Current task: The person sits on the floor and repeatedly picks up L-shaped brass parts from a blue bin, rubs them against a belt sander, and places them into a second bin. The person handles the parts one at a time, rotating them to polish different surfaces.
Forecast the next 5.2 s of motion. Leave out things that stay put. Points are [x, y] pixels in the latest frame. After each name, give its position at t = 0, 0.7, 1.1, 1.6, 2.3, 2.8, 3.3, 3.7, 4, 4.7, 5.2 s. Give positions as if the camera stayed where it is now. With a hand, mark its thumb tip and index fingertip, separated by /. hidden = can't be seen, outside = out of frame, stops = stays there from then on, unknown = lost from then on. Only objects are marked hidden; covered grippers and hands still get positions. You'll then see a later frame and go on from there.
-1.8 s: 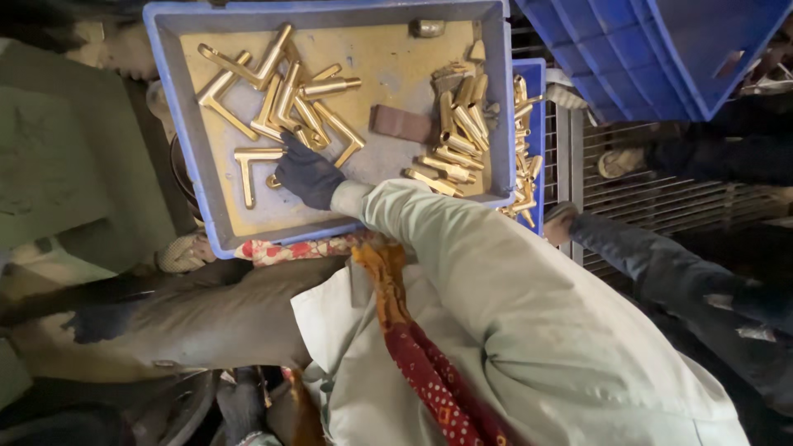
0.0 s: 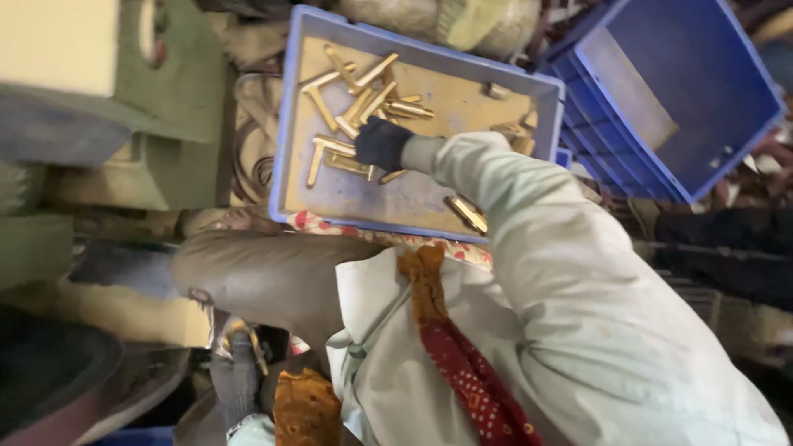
L-shaped brass handle: [372, 121] [300, 282] [228, 358] [170, 321] [171, 307] [166, 360] [218, 313] [179, 306] [163, 286] [165, 287] [162, 296]
yellow folded cloth pad: [240, 334] [226, 346] [207, 383] [175, 344] [189, 319] [146, 378] [181, 380] [166, 351] [162, 328] [166, 324] [160, 337]
left hand: [231, 335]/[241, 328] [272, 355]/[213, 328] [208, 395]/[219, 351] [158, 345]/[180, 314] [152, 319]/[188, 296] [147, 386]/[156, 347] [193, 383]/[183, 352] [169, 349]/[175, 319] [150, 315]/[166, 300] [158, 312]/[175, 302] [153, 321]/[169, 311]
right hand: [370, 162]/[367, 160] [320, 264]/[321, 267] [247, 342]/[216, 330] [158, 299]/[172, 296] [151, 277]/[166, 287] [172, 342]/[166, 335] [234, 322]/[214, 304] [196, 311]/[188, 304] [179, 296]/[181, 295] [167, 302]/[175, 304] [164, 301]/[175, 302]

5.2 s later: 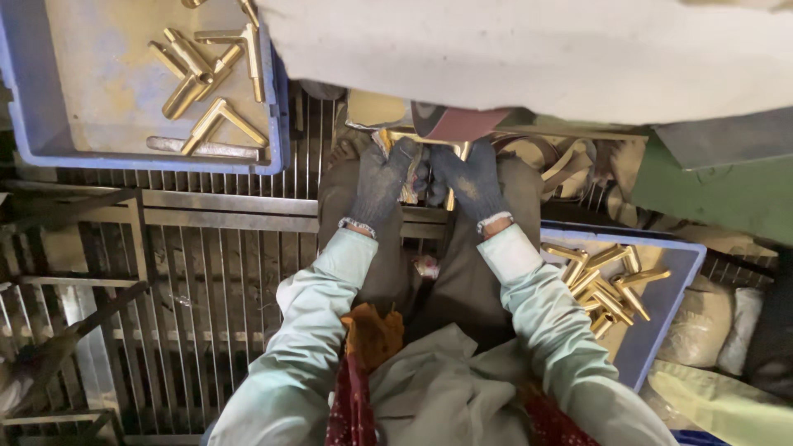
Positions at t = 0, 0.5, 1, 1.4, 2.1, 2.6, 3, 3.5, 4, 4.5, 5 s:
L-shaped brass handle: [439, 141] [418, 201] [466, 191] [472, 167] [462, 154] [461, 149] [458, 143] [453, 146] [448, 149] [448, 153] [442, 148]
yellow folded cloth pad: [389, 145] [371, 206] [415, 190] [421, 170] [416, 163] [411, 150] [406, 144] [400, 146] [393, 149] [395, 148] [387, 145]
left hand: [412, 140]/[415, 145] [414, 221]/[403, 185] [440, 212]/[441, 171] [447, 180]/[452, 164] [437, 150]/[437, 151] [437, 151]/[437, 154] [431, 152]/[434, 152] [426, 146]/[426, 149] [420, 148]/[419, 155] [419, 146]/[419, 153] [412, 143]/[411, 152]
right hand: [434, 144]/[432, 154] [413, 208]/[427, 184] [460, 201]/[467, 180] [465, 174]/[466, 166] [449, 161]/[445, 169] [455, 155]/[455, 160] [455, 148]/[460, 152] [447, 150]/[449, 156] [438, 154]/[439, 161] [435, 149]/[437, 156] [432, 146]/[431, 155]

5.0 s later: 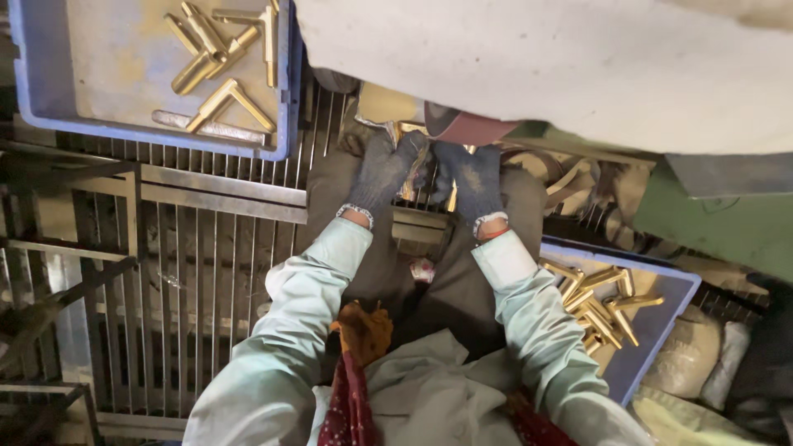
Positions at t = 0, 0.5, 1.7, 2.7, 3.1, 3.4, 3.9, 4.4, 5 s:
L-shaped brass handle: [451, 144] [461, 188] [439, 142] [465, 181] [481, 264] [500, 234] [481, 143] stops
yellow folded cloth pad: [396, 135] [395, 177] [398, 150] [402, 174] [408, 222] [431, 195] [417, 130] [398, 122] [405, 126]
left hand: [422, 135]/[420, 144] [430, 197]/[433, 161] [429, 159]/[417, 134] [423, 181]/[428, 169] [435, 253]/[439, 205] [449, 212]/[455, 187] [440, 125]/[441, 133] [424, 117]/[425, 127] [426, 122]/[428, 133]
right hand: [441, 140]/[439, 149] [458, 179]/[476, 161] [440, 145]/[442, 130] [462, 203]/[469, 182] [484, 282]/[500, 244] [536, 209]/[488, 204] [504, 116]/[473, 131] [497, 125]/[460, 139] [497, 122]/[466, 139]

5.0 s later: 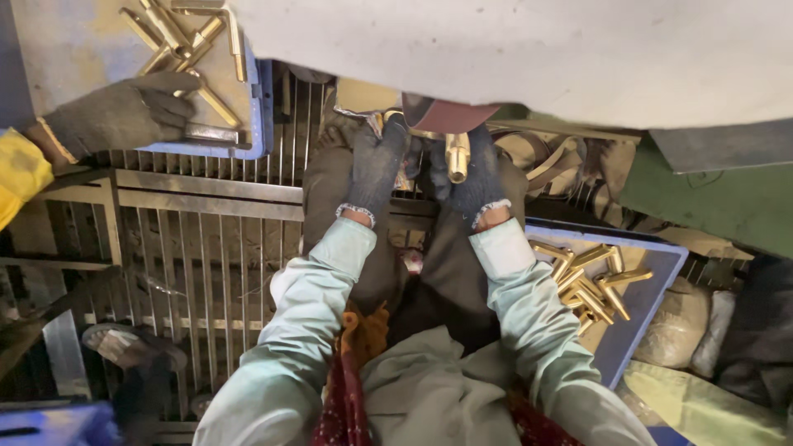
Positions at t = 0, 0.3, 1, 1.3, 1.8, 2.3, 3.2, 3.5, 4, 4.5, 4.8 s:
L-shaped brass handle: [454, 141] [461, 135] [452, 222] [441, 187] [420, 162] [348, 191] [177, 86] stops
L-shaped brass handle: [561, 258] [561, 258] [561, 258] [561, 258] [561, 258] [561, 258] [572, 262] [607, 262] [470, 228] [443, 144] [431, 122]
yellow folded cloth pad: [379, 124] [391, 125] [438, 180] [429, 139] [445, 141] [289, 176] [287, 182] [375, 194] [440, 209] [410, 147] [400, 117]
left hand: [400, 118]/[403, 129] [415, 123]/[418, 130] [455, 191]/[465, 167] [438, 140]/[450, 135] [430, 136]/[428, 122] [339, 195]/[337, 173] [277, 171]/[287, 157] [389, 203]/[386, 169] [448, 238]/[462, 209] [420, 144]/[431, 139] [412, 111]/[417, 116]
right hand: [473, 113]/[443, 133] [484, 113]/[454, 127] [429, 271]/[435, 214] [425, 222]/[415, 192] [434, 169]/[406, 157] [471, 281]/[480, 249] [563, 271]/[562, 276] [591, 279]/[598, 274] [506, 258]/[507, 222] [492, 145]/[475, 155] [478, 107]/[465, 129]

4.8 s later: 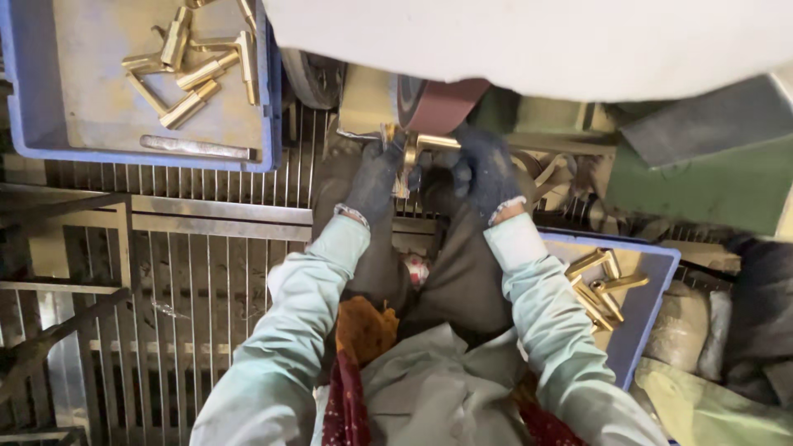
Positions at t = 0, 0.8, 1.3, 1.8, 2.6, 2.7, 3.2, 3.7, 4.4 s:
L-shaped brass handle: [420, 144] [427, 174] [459, 241] [470, 186] [452, 139] [452, 139] [442, 142] [475, 196] [458, 152]
yellow folded cloth pad: [392, 140] [394, 161] [399, 207] [424, 187] [401, 141] [397, 140] [389, 144] [426, 189] [415, 152]
left hand: [402, 134]/[408, 139] [406, 170]/[413, 154] [410, 225]/[422, 207] [443, 198]/[447, 179] [421, 136]/[422, 139] [421, 136]/[421, 142] [412, 141]/[413, 146] [452, 215]/[447, 171] [439, 152]/[438, 156]
right hand: [462, 128]/[451, 148] [472, 181]/[460, 176] [458, 264]/[473, 231] [467, 201]/[458, 195] [444, 148]/[439, 148] [442, 148]/[438, 148] [437, 145]/[436, 153] [461, 200]/[482, 176] [458, 158]/[458, 159]

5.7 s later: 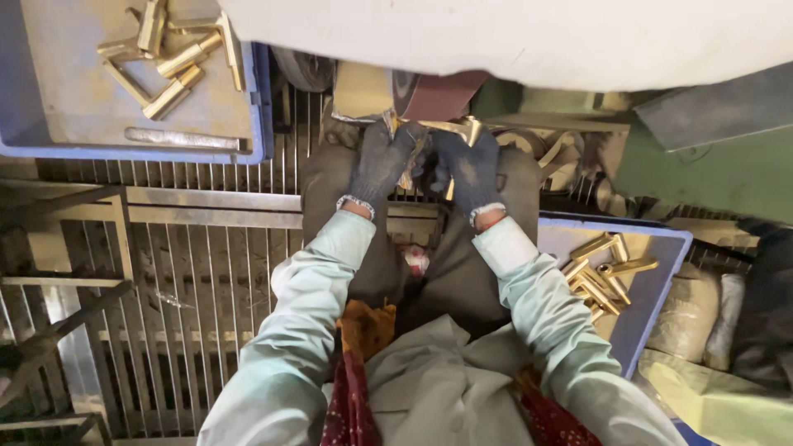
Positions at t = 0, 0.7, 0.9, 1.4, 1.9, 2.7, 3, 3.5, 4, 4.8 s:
L-shaped brass handle: [449, 126] [443, 114] [445, 115] [437, 119] [433, 117] [439, 126] [477, 187] [467, 132] [451, 122] [478, 211]
yellow folded cloth pad: [395, 126] [386, 117] [387, 115] [381, 123] [376, 123] [382, 128] [422, 166] [417, 126] [397, 117] [421, 198]
left hand: [417, 126]/[419, 129] [415, 121]/[415, 128] [414, 116]/[415, 124] [408, 124]/[407, 127] [405, 125]/[408, 127] [414, 141]/[417, 118] [446, 204]/[456, 156] [438, 126]/[439, 125] [417, 119]/[419, 131] [446, 231]/[455, 182]
right hand: [441, 131]/[445, 133] [438, 119]/[444, 123] [436, 120]/[439, 125] [431, 120]/[435, 125] [429, 123]/[431, 125] [440, 137]/[454, 122] [462, 189]/[477, 176] [459, 148]/[454, 153] [435, 125]/[429, 137] [469, 211]/[499, 186]

